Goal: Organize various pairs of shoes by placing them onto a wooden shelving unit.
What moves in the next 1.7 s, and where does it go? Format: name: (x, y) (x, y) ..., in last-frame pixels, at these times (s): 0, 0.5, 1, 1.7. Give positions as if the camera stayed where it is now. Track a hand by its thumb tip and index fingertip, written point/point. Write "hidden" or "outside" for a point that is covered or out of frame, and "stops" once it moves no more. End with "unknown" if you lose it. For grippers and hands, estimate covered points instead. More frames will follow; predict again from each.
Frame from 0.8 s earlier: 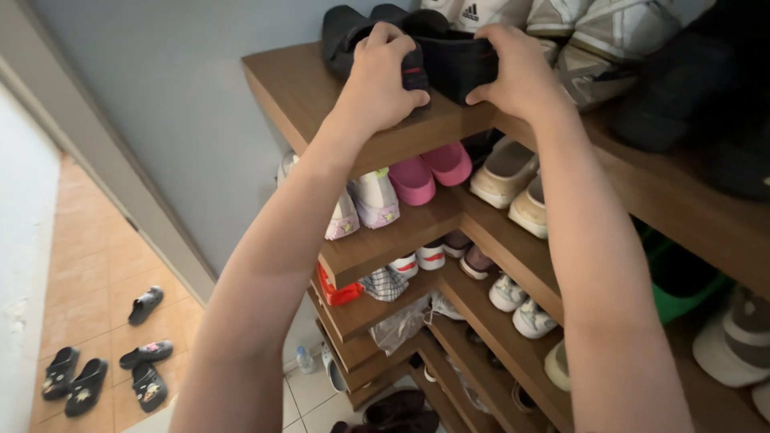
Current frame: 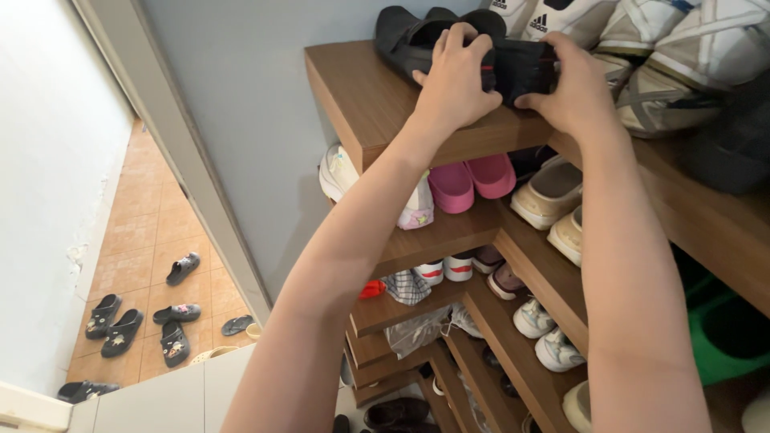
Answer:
black slide sandal: (427, 48) (436, 74) hidden hidden
black slide sandal: (515, 60) (516, 87) hidden hidden
left hand: (493, 98)/(491, 51) (488, 113)/(474, 53) (311, 386)/(302, 352) outside
right hand: (520, 104)/(547, 38) (529, 142)/(564, 105) outside outside

